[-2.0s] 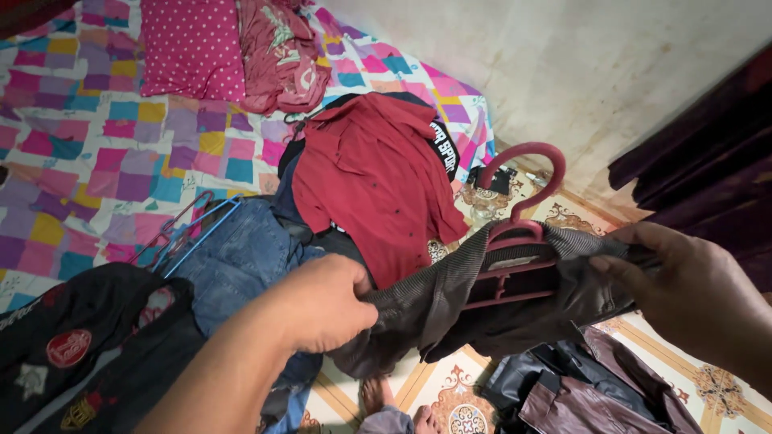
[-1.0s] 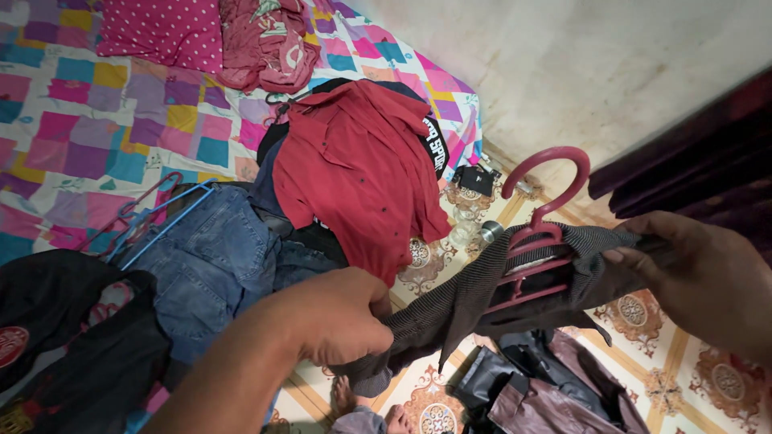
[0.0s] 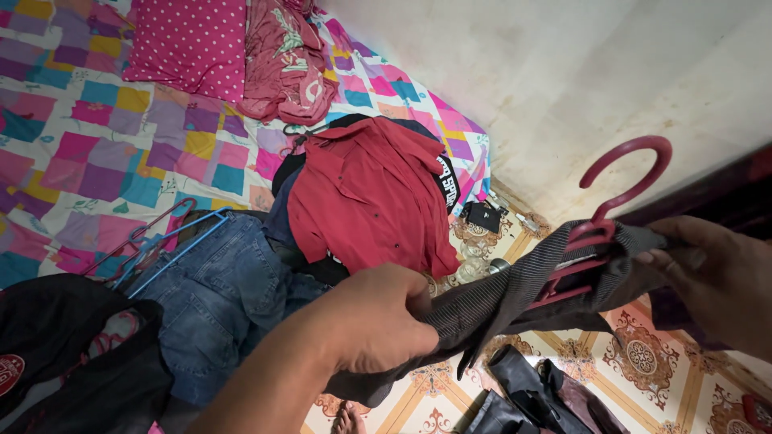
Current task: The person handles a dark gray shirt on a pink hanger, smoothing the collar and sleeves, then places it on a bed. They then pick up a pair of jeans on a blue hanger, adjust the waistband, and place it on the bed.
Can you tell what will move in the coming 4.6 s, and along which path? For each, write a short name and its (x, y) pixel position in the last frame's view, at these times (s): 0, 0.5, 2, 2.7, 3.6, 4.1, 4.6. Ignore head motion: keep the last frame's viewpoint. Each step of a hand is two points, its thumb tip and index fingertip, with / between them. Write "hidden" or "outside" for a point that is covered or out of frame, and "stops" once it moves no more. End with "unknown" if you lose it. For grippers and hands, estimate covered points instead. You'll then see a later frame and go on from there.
dark gray shirt on pink hanger: (552, 293) (534, 278) (480, 254) (461, 254) (459, 249) (480, 307) (482, 416)
left hand: (424, 340)/(417, 327) (407, 306)/(397, 299) (474, 153)/(465, 129) (441, 146)/(441, 134) (399, 169)/(390, 171) (424, 214)/(401, 212) (414, 339)/(384, 321)
right hand: (640, 257)/(648, 237) (621, 231)/(635, 218) (562, 147)/(548, 155) (534, 140)/(533, 142) (537, 181)/(539, 181) (571, 231)/(573, 235) (560, 324)/(557, 315)

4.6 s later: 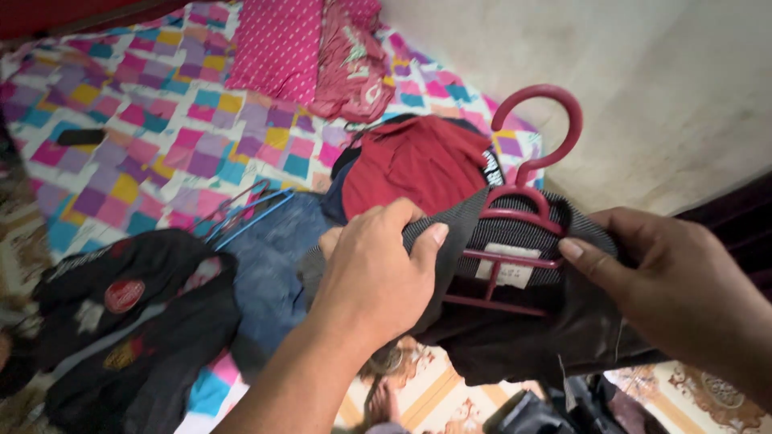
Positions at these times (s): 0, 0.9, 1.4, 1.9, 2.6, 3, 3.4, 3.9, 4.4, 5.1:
dark gray shirt on pink hanger: (492, 307) (452, 383) (424, 419) outside (513, 375) (527, 336) (532, 297) (551, 241) (521, 187) (483, 190)
left hand: (438, 228)/(419, 225) (358, 361)/(341, 339) outside/(281, 414) outside (450, 389)/(431, 362) (486, 316)/(454, 308) (491, 243)/(462, 240) (485, 174)/(466, 186) (449, 121)/(438, 137) (431, 132)/(420, 151)
right hand: (566, 248)/(569, 248) (550, 385)/(510, 339) (486, 424)/(485, 405) outside (592, 381)/(588, 351) (625, 325)/(637, 298) (626, 262)/(645, 240) (621, 176)/(636, 173) (575, 110)/(592, 105) (517, 129)/(515, 124)

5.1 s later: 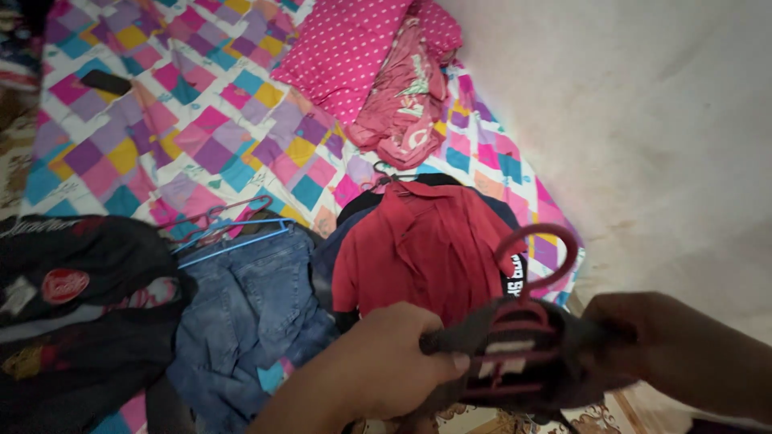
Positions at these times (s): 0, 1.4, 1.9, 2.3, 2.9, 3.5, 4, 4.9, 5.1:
dark gray shirt on pink hanger: (507, 376) (523, 344) (599, 364) (542, 329) (465, 244) (451, 257) stops
left hand: (464, 366)/(440, 366) (427, 366)/(426, 356) (490, 398)/(492, 389) (466, 323)/(463, 314) (408, 193)/(401, 192) (426, 271)/(411, 280) (392, 304)/(372, 317) (277, 341)/(268, 350) (267, 366)/(256, 375)
right hand: (587, 361)/(586, 348) (605, 311)/(594, 303) (671, 317)/(634, 319) (610, 274)/(594, 265) (516, 154)/(517, 144) (503, 223)/(500, 223) (463, 242)/(459, 246) (377, 309)/(386, 315) (376, 321)/(381, 322)

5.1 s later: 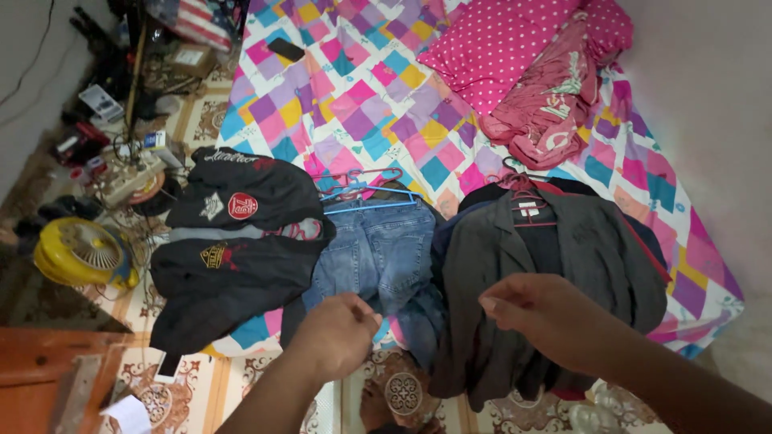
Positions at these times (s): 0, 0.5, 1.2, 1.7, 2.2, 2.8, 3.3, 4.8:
blue jeans on blue hanger: (380, 256) (380, 256) (380, 256) (380, 256) (380, 256) (380, 256) (409, 211) (400, 231)
left hand: (377, 316)/(365, 321) (370, 342)/(356, 342) (344, 284)/(334, 281) (343, 257)/(331, 253) (361, 214)/(348, 209) (362, 197)/(350, 181) (365, 188)/(348, 165) (340, 214)/(298, 177)
right hand: (482, 303)/(483, 307) (476, 352)/(474, 352) (440, 304)/(447, 314) (443, 266)/(451, 279) (453, 212)/(457, 222) (448, 190)/(452, 195) (439, 167)/(442, 167) (461, 206)/(468, 224)

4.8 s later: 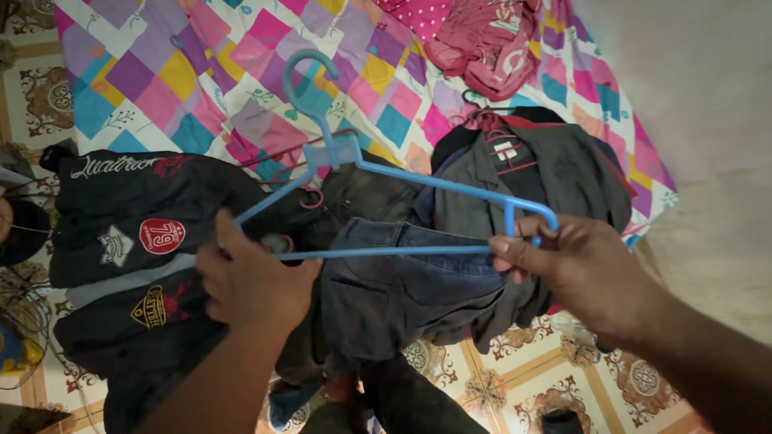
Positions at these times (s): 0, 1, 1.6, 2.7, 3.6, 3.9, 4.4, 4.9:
blue jeans on blue hanger: (410, 277) (408, 325) (468, 376) outside outside outside outside outside
left hand: (316, 263)/(238, 225) (423, 328)/(415, 324) outside outside outside outside outside outside
right hand: (498, 245)/(506, 265) (460, 433)/(433, 399) (554, 375)/(538, 412) outside outside outside outside outside

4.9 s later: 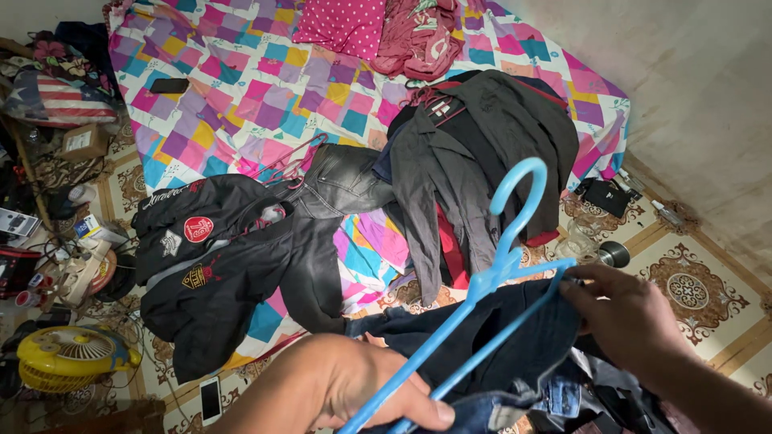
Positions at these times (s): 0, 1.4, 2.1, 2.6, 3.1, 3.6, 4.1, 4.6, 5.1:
blue jeans on blue hanger: (482, 350) (512, 284) (543, 233) (584, 250) (546, 383) outside outside outside outside
left hand: (441, 412)/(423, 425) (332, 133)/(401, 180) (405, 142)/(384, 157) (403, 115)/(396, 80) (323, 174)/(342, 107) (368, 223)/(360, 165) outside/(540, 382) outside unknown
right hand: (563, 287)/(565, 281) (753, 182)/(762, 219) outside outside outside outside outside outside outside

